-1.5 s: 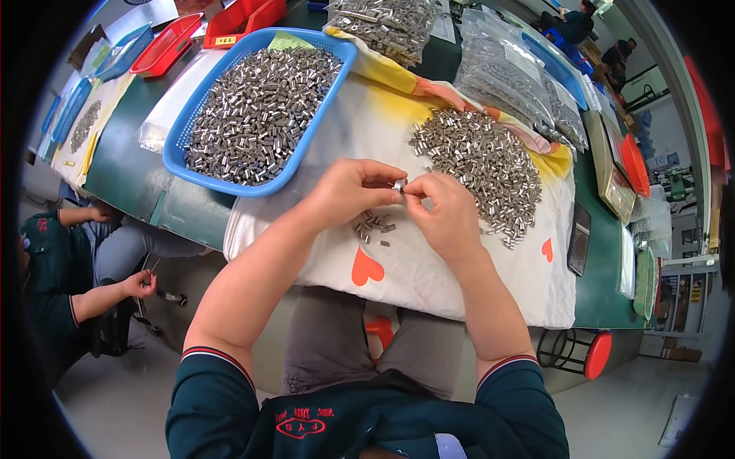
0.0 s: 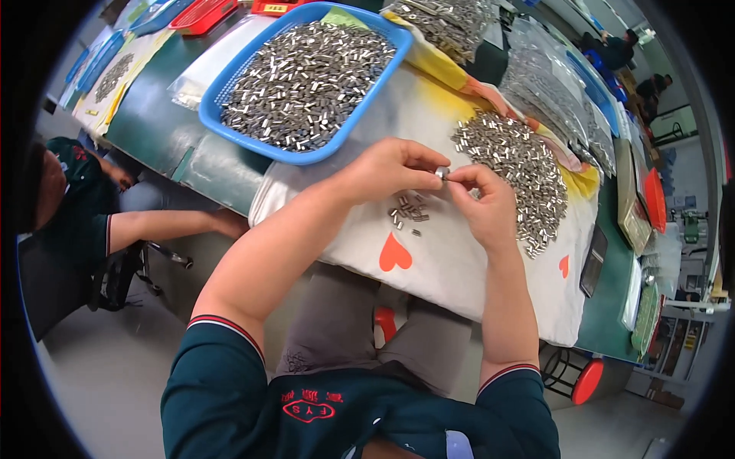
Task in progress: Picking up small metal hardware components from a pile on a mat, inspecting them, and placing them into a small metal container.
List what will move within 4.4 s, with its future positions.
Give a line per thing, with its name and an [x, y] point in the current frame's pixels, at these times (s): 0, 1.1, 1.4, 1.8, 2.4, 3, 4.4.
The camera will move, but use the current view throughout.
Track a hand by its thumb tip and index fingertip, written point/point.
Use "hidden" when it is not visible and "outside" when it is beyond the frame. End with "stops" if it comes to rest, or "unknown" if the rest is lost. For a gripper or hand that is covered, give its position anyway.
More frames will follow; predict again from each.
small silver metal sleeve: hidden hidden hidden [448, 177] [465, 168] hidden hidden
right hand: [452, 184]/[455, 176] [462, 156]/[463, 157] [466, 157]/[466, 155] [455, 184]/[454, 177] [471, 175]/[470, 168] [477, 174]/[477, 175] [453, 187]/[453, 179]

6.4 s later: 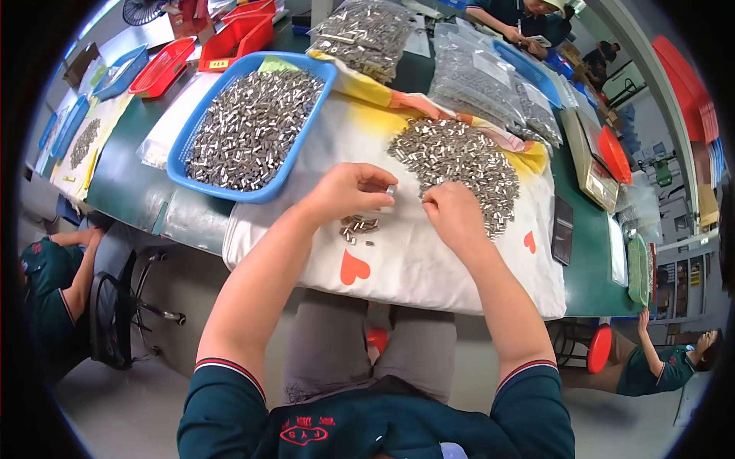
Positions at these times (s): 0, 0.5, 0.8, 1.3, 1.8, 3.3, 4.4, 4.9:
small round metal ring gauge: [390, 189] [406, 180] [407, 178] [393, 156] [388, 178] [393, 185] [386, 179] [393, 183]
left hand: [394, 198]/[397, 184] [406, 196]/[410, 178] [405, 192]/[409, 174] [395, 172]/[392, 155] [388, 190]/[386, 172] [390, 194]/[396, 178] [383, 185]/[387, 170] [392, 193]/[396, 178]
right hand: [430, 206]/[433, 205] [426, 173]/[429, 173] [425, 190]/[429, 190] [409, 217]/[406, 211] [405, 223]/[401, 217] [403, 194]/[404, 185] [400, 203]/[402, 196] [434, 162]/[431, 152]

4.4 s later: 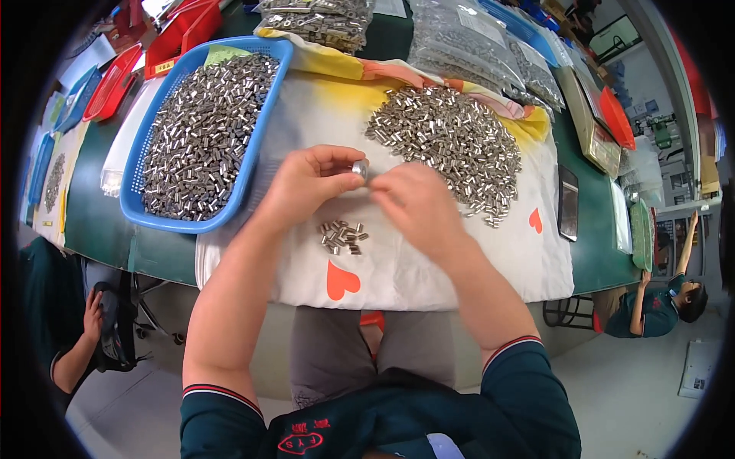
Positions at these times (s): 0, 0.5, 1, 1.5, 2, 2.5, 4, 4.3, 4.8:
small round metal ring gauge: [361, 170] [370, 173] [371, 173] [373, 170] [367, 167] [369, 174] [369, 171] [364, 171] [370, 185]
small silver metal sleeve: hidden hidden hidden hidden [379, 164] [373, 178] hidden hidden hidden
left hand: [358, 179]/[361, 159] [370, 187]/[373, 167] [367, 186]/[373, 165] [370, 183]/[374, 163] [366, 179]/[370, 158] [365, 186]/[370, 165] [366, 181]/[369, 160] [364, 185]/[366, 164] [366, 200]/[373, 179]
right hand: [381, 197]/[382, 189] [416, 140]/[412, 129] [441, 145]/[439, 138] [410, 165]/[409, 166] [392, 172]/[388, 164] [381, 179]/[381, 172] [383, 181]/[381, 171] [380, 180]/[378, 172] [381, 132]/[379, 123]

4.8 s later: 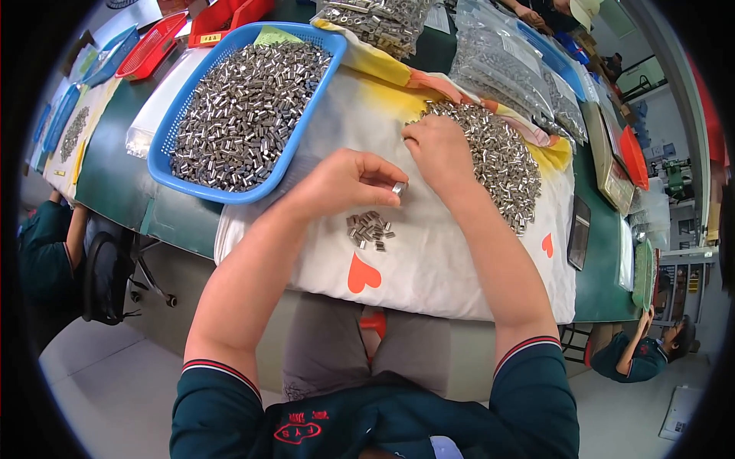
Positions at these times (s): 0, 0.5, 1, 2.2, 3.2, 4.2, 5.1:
small round metal ring gauge: [399, 188] [399, 173] [396, 186] [399, 192] [392, 188] [385, 163] [363, 172]
left hand: [393, 201]/[402, 182] [396, 184]/[400, 165] [393, 194]/[397, 175] [395, 206]/[403, 187] [389, 196]/[395, 178] [381, 171]/[385, 155] [356, 174]/[364, 155]
right hand: [413, 140]/[412, 131] [416, 183]/[413, 175] [409, 193]/[411, 184] [426, 175]/[425, 170] [409, 191]/[410, 184] [441, 176]/[441, 175] [401, 185]/[400, 180]

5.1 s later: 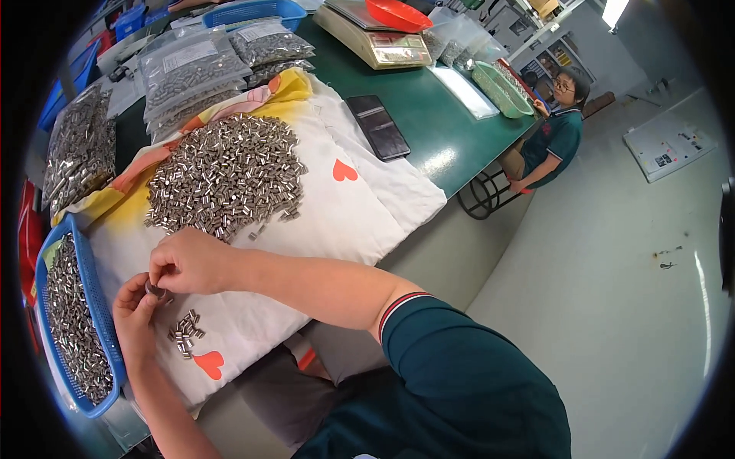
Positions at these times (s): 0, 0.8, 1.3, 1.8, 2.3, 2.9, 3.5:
small round metal ring gauge: [155, 289] [166, 285] [148, 275] [152, 271] [162, 271] [160, 278] [161, 277]
left hand: [152, 297]/[145, 276] [167, 296]/[161, 275] [148, 285]/[143, 266] [153, 283]/[148, 264] [164, 283]/[160, 264] [161, 288]/[155, 261] [165, 288]/[159, 267]
right hand: [162, 286]/[160, 281] [173, 284]/[172, 278] [176, 294]/[175, 290] [185, 240]/[185, 236] [200, 237]/[201, 234] [172, 274]/[163, 272] [172, 276]/[167, 272]

